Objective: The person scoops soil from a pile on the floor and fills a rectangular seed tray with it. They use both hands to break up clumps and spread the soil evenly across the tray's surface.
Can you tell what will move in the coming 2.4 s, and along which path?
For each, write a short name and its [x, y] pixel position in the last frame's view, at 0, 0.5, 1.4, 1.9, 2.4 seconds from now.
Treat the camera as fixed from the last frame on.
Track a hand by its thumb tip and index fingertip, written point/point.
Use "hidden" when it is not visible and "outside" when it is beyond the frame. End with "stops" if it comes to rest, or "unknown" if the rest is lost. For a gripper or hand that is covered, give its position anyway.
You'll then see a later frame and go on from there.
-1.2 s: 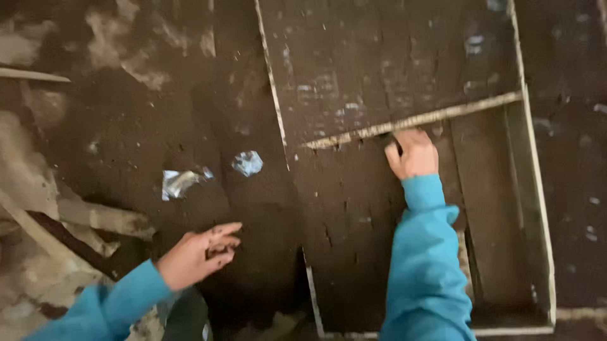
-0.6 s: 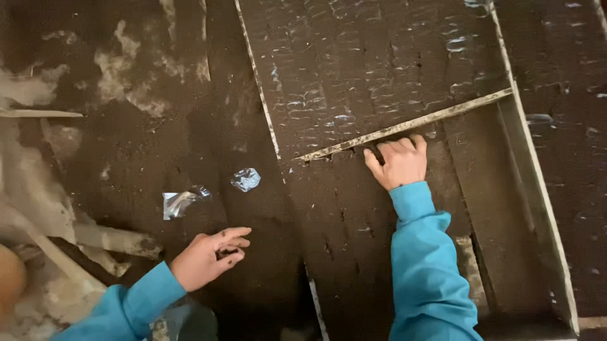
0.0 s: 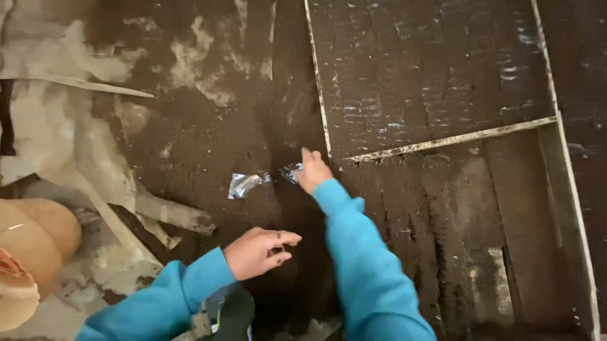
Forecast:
small crumpled clear plastic bag: [292, 173] [284, 240] [289, 230] [299, 256] [300, 265]
left hand: [288, 253]/[298, 238] [281, 242]/[276, 242] [278, 231]/[278, 231] [280, 268]/[295, 253] [284, 284]/[284, 274]
right hand: [297, 173]/[303, 149] [275, 260]/[278, 264] [283, 252]/[291, 219] [300, 268]/[296, 280] [304, 280]/[293, 279]

